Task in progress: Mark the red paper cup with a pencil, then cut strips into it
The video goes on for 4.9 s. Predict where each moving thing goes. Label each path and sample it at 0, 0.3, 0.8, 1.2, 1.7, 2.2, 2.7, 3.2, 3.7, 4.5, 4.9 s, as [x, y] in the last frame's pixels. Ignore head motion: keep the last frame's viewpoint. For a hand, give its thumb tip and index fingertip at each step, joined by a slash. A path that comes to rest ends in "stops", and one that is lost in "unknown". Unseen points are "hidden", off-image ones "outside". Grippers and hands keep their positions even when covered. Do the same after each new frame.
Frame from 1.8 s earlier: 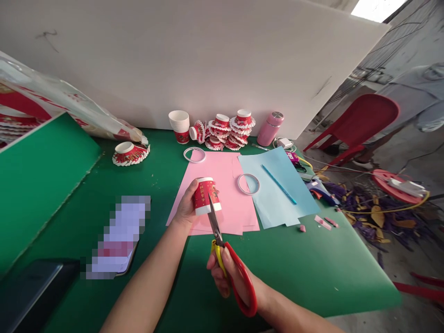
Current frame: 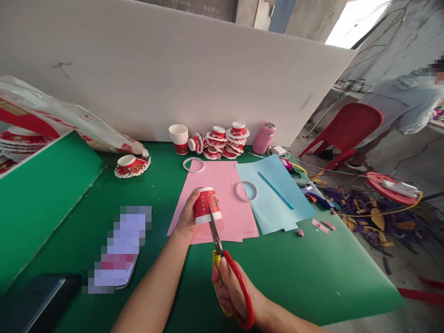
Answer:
right hand: [224, 255]/[214, 279] [224, 254]/[214, 278] [224, 254]/[217, 283] [224, 253]/[220, 281] [225, 253]/[218, 282] [225, 254]/[219, 283] [226, 255]/[222, 286] [226, 253]/[217, 280] stops

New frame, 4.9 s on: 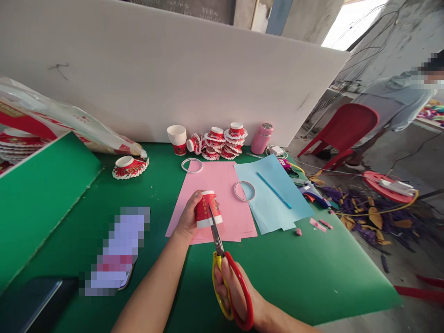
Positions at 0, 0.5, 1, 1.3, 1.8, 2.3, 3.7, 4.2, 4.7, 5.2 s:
red paper cup with trimmed rim: [208, 209] [212, 206] [208, 202] [207, 202] [211, 205] [215, 202] [210, 200] [209, 201] [211, 201] [215, 202]
scissors with red and yellow handles: [220, 253] [222, 249] [222, 251] [247, 252] [256, 218] [263, 213] [246, 248] [239, 242] [234, 237] [237, 241]
left hand: [204, 192]/[207, 194] [206, 191]/[211, 188] [201, 187]/[208, 188] [201, 187]/[207, 188] [206, 192]/[211, 190] [211, 188]/[218, 190] [203, 186]/[210, 187] [204, 187]/[212, 186] [208, 189]/[213, 186] [212, 191]/[218, 189]
right hand: [224, 254]/[218, 282] [224, 254]/[223, 281] [227, 257]/[226, 279] [243, 265]/[251, 282] [243, 226]/[247, 231] [259, 221]/[249, 217] [253, 240]/[243, 283] [241, 232]/[235, 272] [238, 228]/[229, 264] [246, 233]/[231, 268]

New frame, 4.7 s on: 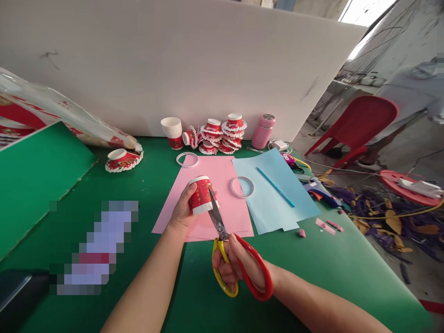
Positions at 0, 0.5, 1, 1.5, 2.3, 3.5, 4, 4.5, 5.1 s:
scissors with red and yellow handles: [223, 236] [226, 240] [225, 240] [226, 241] [226, 242] [226, 241] [227, 243] stops
left hand: [198, 182]/[205, 180] [201, 184]/[209, 183] [203, 185]/[210, 183] stops
right hand: [228, 225]/[216, 266] [235, 231]/[218, 271] [234, 234]/[218, 271] [234, 232]/[218, 271] [230, 229]/[222, 271] [229, 232]/[224, 269] [238, 239]/[228, 276] stops

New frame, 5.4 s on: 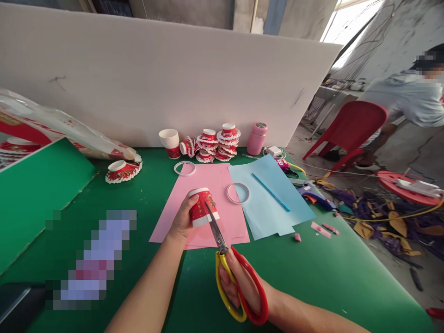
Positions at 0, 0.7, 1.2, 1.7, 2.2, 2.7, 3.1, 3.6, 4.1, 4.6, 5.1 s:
red paper cup with trimmed rim: [203, 206] [204, 208] [204, 208] [204, 208] [204, 208] [205, 208] [206, 208] [210, 205] [194, 200] stops
scissors with red and yellow handles: [223, 249] [223, 249] [223, 250] [223, 249] [222, 249] [222, 248] [222, 249] [225, 246] [221, 253] [231, 238] [235, 231]
left hand: [200, 194]/[204, 191] [201, 195]/[205, 193] [202, 195]/[206, 193] [203, 195]/[207, 194] [201, 195]/[207, 193] [202, 195]/[207, 194] [201, 194]/[209, 192] [204, 192]/[209, 189] [184, 186]/[193, 185] [186, 187]/[194, 186] [189, 187]/[197, 186]
right hand: [230, 244]/[224, 281] [230, 244]/[224, 282] [228, 244]/[223, 283] [231, 244]/[223, 281] [228, 244]/[223, 281] [229, 247]/[224, 281] [228, 248]/[225, 282] [227, 247]/[227, 278] [223, 256]/[227, 286] [239, 241]/[223, 265] [242, 232]/[227, 257]

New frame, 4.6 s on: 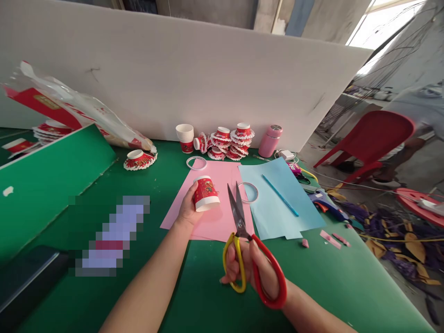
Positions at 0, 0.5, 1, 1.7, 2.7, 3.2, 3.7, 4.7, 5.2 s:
red paper cup with trimmed rim: [205, 193] [208, 195] [207, 194] [207, 196] [210, 198] stops
scissors with red and yellow handles: [241, 232] [245, 226] [242, 244] [230, 254] [223, 240] [224, 239] [223, 239] [223, 242] [223, 243]
left hand: [199, 180]/[206, 180] [201, 180]/[208, 181] [200, 181]/[209, 183] [201, 182]/[210, 184] [207, 187]/[211, 183] stops
right hand: [250, 236]/[231, 258] [253, 228]/[235, 250] [256, 247]/[232, 282] [238, 253]/[220, 289] [230, 237]/[212, 269] [230, 237]/[211, 267] [230, 235]/[212, 268] [230, 239]/[217, 272] [228, 241]/[219, 278]

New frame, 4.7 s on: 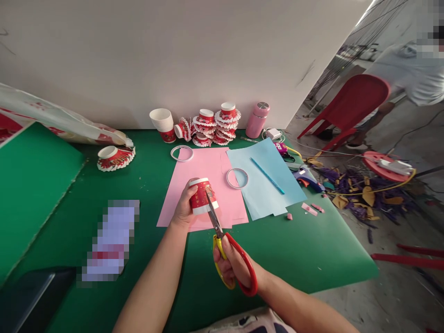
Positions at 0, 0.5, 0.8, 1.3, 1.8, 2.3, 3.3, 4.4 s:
right hand: [226, 233]/[217, 258] [224, 235]/[220, 263] [224, 236]/[222, 263] stops

